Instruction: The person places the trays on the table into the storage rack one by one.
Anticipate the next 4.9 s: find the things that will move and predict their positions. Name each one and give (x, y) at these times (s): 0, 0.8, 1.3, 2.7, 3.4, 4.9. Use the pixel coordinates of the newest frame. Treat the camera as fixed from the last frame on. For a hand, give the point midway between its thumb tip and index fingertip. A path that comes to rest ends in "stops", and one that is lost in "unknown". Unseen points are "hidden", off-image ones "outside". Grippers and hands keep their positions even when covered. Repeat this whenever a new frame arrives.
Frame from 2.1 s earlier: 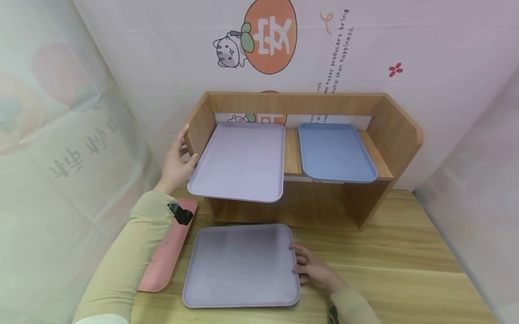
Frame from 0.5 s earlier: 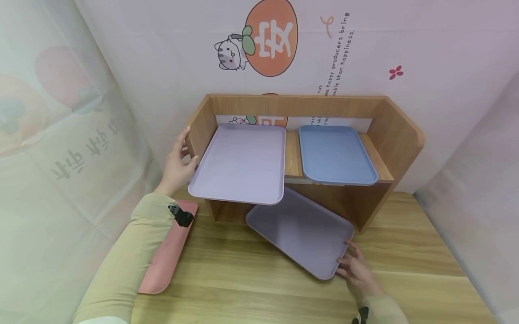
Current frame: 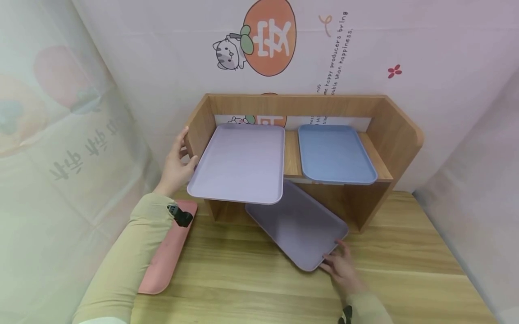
purple plastic tray: (294, 221) (289, 224) (289, 224) (276, 226) (256, 222) (247, 216)
right hand: (335, 249) (324, 255) (343, 243) (323, 251) (298, 251) (281, 248)

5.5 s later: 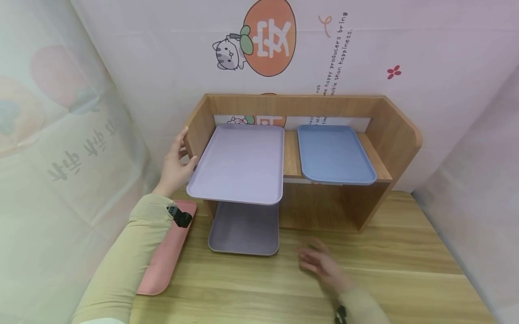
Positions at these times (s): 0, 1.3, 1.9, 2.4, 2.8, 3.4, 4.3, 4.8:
pink plastic tray: (166, 251) (166, 251) (166, 251) (166, 251) (154, 242) (158, 243) (171, 243) (173, 243)
left hand: (197, 143) (197, 143) (170, 161) (145, 231) (146, 257) (150, 260) (168, 260) (162, 261)
right hand: (314, 245) (417, 141) stops

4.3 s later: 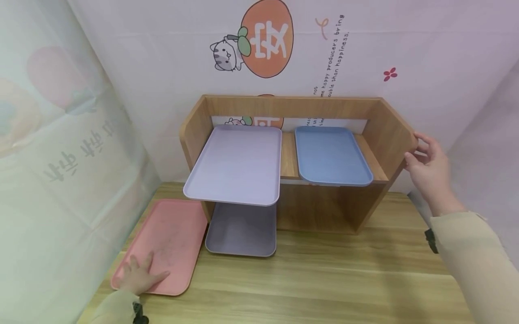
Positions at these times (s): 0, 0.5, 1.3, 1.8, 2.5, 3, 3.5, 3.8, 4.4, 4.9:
pink plastic tray: (167, 244) (168, 244) (165, 245) (166, 245) (152, 256) (162, 267) (224, 263) (259, 253) (312, 244) (325, 249)
left hand: (165, 261) (159, 262) (142, 256) (141, 254) (117, 260) (124, 266) (192, 259) (228, 248) (284, 244) (299, 250)

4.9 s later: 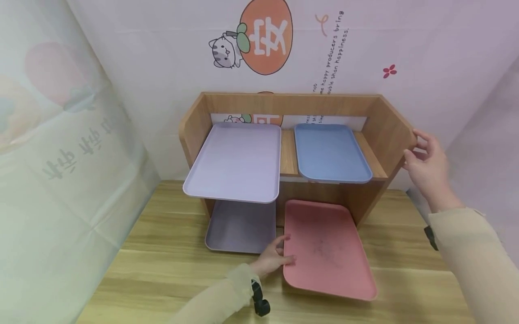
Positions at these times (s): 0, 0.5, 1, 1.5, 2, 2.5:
left hand: (299, 248) (294, 254) (294, 250) (293, 252) (318, 277) unknown

